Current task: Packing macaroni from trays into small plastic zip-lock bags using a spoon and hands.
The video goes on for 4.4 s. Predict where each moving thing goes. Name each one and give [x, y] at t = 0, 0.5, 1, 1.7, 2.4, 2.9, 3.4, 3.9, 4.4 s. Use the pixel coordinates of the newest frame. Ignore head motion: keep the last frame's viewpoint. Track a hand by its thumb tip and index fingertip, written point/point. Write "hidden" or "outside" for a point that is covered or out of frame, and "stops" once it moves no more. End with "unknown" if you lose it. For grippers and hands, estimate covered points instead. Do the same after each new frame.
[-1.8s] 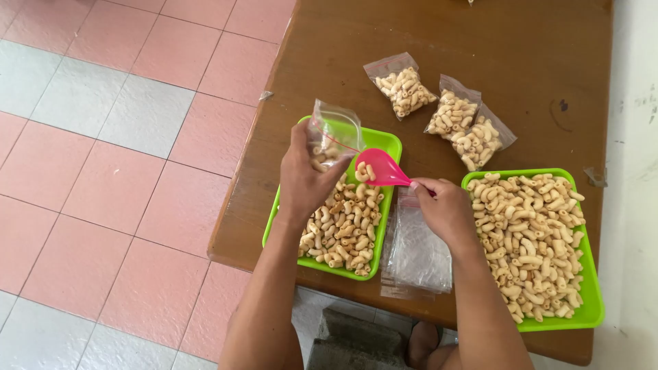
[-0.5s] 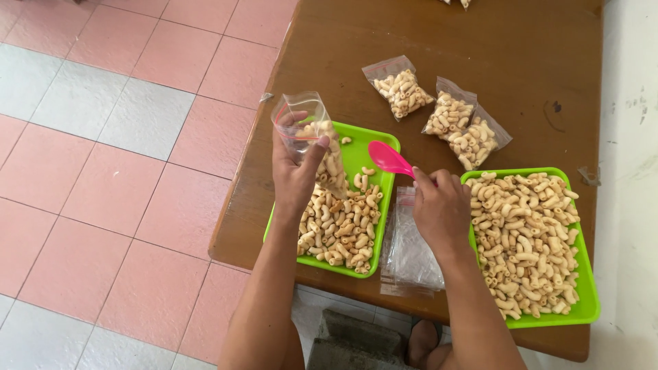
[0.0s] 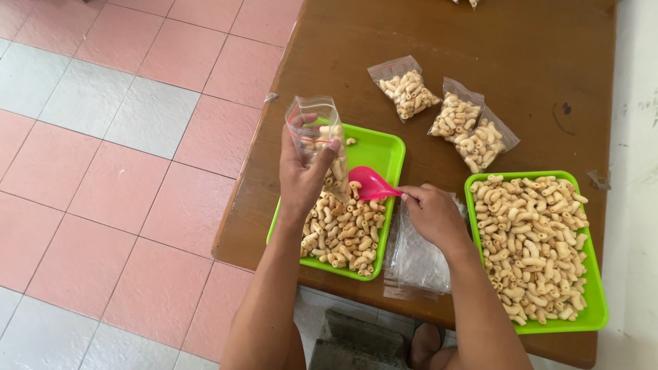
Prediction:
pink plastic spoon: [377, 186] [376, 186] [425, 149] [421, 151] [370, 188] [369, 187] [407, 160] [428, 139] [399, 165]
clear zip-lock bag of macaroni: [323, 146] [327, 149] [349, 158] [323, 146] [312, 144] [317, 145] [337, 145] [360, 159] [302, 140]
left hand: [338, 147]/[314, 119] [345, 146]/[321, 118] [366, 177]/[338, 143] [344, 151]/[315, 117] [331, 146]/[305, 119] [332, 146]/[307, 118] [361, 161]/[329, 124] [378, 184]/[353, 141] [320, 139]/[287, 109]
right hand: [404, 197]/[397, 193] [402, 199]/[394, 194] [455, 177]/[448, 162] [452, 182]/[449, 169] [396, 199]/[390, 195] [395, 198]/[388, 194] [437, 186]/[431, 175] [459, 176]/[460, 162] [422, 187]/[421, 179]

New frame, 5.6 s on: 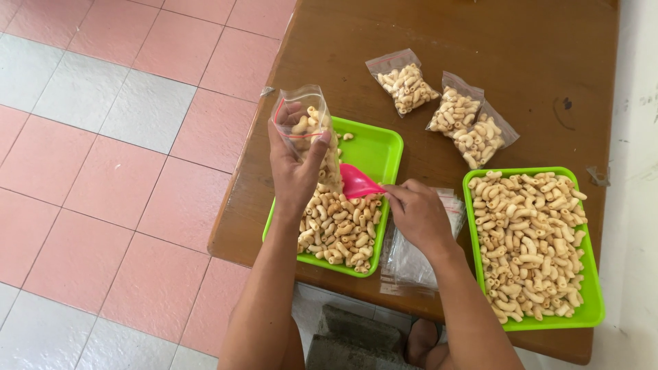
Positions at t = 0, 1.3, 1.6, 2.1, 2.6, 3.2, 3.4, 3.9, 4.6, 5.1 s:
pink plastic spoon: [363, 184] [381, 184] [372, 187] [403, 153] [413, 146] [390, 167] [370, 182] [366, 176] [419, 143] [418, 141]
clear zip-lock bag of macaroni: [313, 138] [326, 136] [326, 134] [338, 136] [365, 158] [300, 129] [302, 131] [304, 134] [364, 153] [318, 137]
left hand: [329, 135]/[297, 104] [350, 146]/[316, 109] [349, 145]/[313, 107] [359, 153]/[327, 115] [388, 179]/[367, 132] [316, 134]/[279, 105] [316, 136]/[278, 107] [321, 133]/[283, 99] [371, 176]/[354, 137] [334, 136]/[301, 103]
right hand: [387, 196]/[382, 192] [412, 195]/[407, 189] [403, 195]/[394, 192] [432, 177]/[425, 168] [444, 178]/[443, 166] [415, 185]/[414, 177] [396, 196]/[394, 192] [391, 192]/[385, 185] [450, 176]/[450, 163] [445, 171]/[443, 159]

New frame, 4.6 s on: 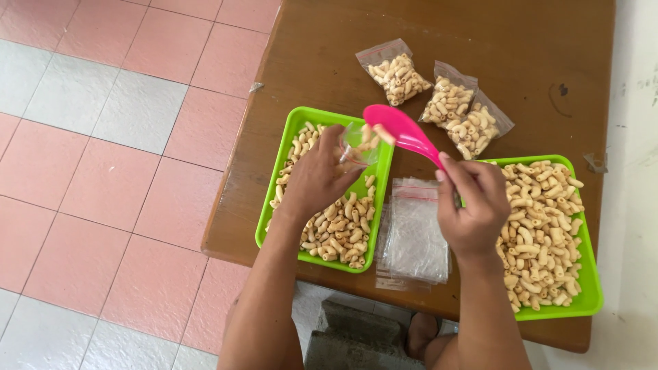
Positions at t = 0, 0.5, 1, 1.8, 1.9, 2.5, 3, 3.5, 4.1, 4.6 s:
pink plastic spoon: [409, 136] [409, 133] [350, 154] [393, 133] [408, 122] [415, 122] [369, 163] [351, 184] [378, 152] [393, 134]
clear zip-lock bag of macaroni: [355, 148] [305, 132] [280, 127] [312, 135] [331, 139] [340, 141] [286, 127] [288, 129] [299, 128] [348, 147]
left hand: [362, 171]/[344, 131] [321, 131]/[287, 98] [291, 123]/[255, 99] [336, 142]/[305, 107] [351, 155]/[324, 115] [359, 156]/[333, 111] [295, 127]/[254, 98] [298, 127]/[257, 97] [326, 132]/[287, 98] [366, 168]/[342, 127]
right hand: [442, 168]/[441, 155] [437, 163]/[435, 151] [379, 190]/[367, 174] [426, 170]/[415, 150] [442, 165]/[434, 143] [449, 173]/[446, 151] [399, 189]/[389, 176] [388, 197]/[376, 190] [419, 176]/[405, 165] [429, 174]/[424, 157]

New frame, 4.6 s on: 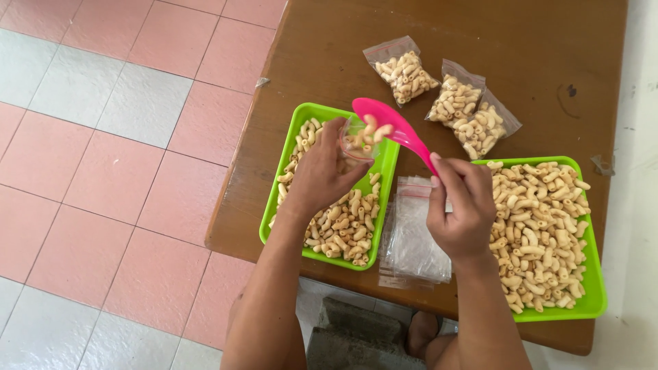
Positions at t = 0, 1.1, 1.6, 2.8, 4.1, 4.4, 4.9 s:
pink plastic spoon: [402, 132] [377, 149] [352, 144] [366, 156] [393, 143] [414, 130] [429, 125]
clear zip-lock bag of macaroni: [356, 144] [275, 123] [267, 126] [272, 133] [317, 131] [355, 151] [356, 148]
left hand: [373, 166]/[349, 123] [260, 110]/[239, 93] [253, 114]/[233, 97] [284, 122]/[258, 96] [335, 140]/[311, 114] [374, 171]/[356, 139] [374, 161]/[359, 133]
right hand: [437, 172]/[433, 155] [401, 171]/[398, 163] [377, 170]/[370, 158] [407, 186]/[394, 167] [426, 175]/[422, 161] [445, 172]/[445, 153] [456, 169]/[462, 152]

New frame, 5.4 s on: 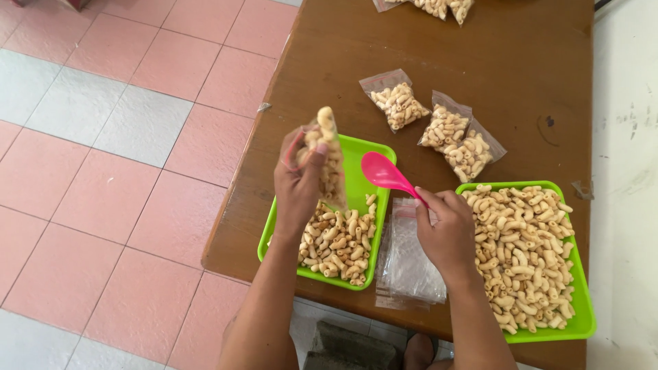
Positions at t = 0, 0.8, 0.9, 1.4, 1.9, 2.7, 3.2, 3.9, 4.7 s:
pink plastic spoon: [391, 176] [353, 206] [358, 204] [388, 184] [371, 200] [363, 194] [348, 203] [384, 181] [458, 169]
clear zip-lock bag of macaroni: [323, 157] [308, 158] [308, 159] [309, 156] [307, 154] [304, 153] [300, 152] [319, 154] [369, 182]
left hand: [330, 150]/[324, 130] [311, 145]/[299, 127] [311, 145]/[301, 127] [314, 145]/[301, 126] [315, 144]/[300, 123] [309, 141]/[295, 121] [308, 141]/[292, 121] [337, 156]/[316, 133] [387, 195]/[364, 162]
right hand: [418, 202]/[415, 190] [380, 214]/[375, 211] [388, 211]/[383, 208] [419, 200]/[415, 193] [402, 211]/[397, 204] [389, 212]/[387, 205] [378, 214]/[371, 210] [421, 205]/[414, 194] [494, 218]/[503, 204]

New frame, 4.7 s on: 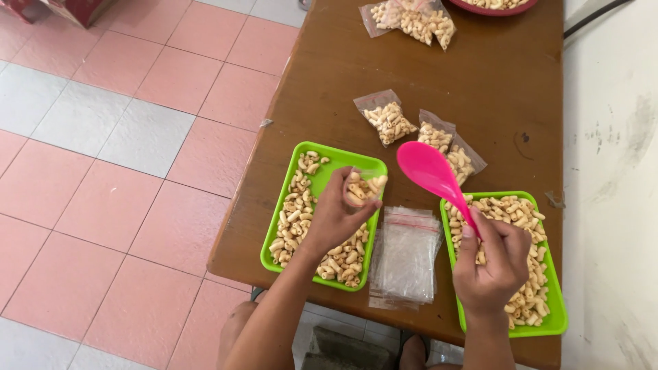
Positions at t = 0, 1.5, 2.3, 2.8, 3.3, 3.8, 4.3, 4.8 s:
pink plastic spoon: [439, 179] [422, 182] [354, 176] [340, 176] [347, 182] [342, 178] [337, 174] [343, 182]
clear zip-lock bag of macaroni: [363, 190] [317, 175] [268, 161] [263, 162] [274, 164] [281, 162] stops
left hand: [379, 202]/[358, 173] [336, 182]/[320, 162] [287, 158]/[264, 139] [282, 160]/[259, 139] [290, 164]/[268, 141] [299, 163]/[275, 138] stops
right hand: [471, 221]/[477, 208] [453, 215]/[458, 202] [379, 189]/[377, 184] [366, 191]/[361, 183] [377, 193]/[370, 188] [368, 188]/[366, 187] [363, 186]/[358, 181] [371, 193]/[368, 190]

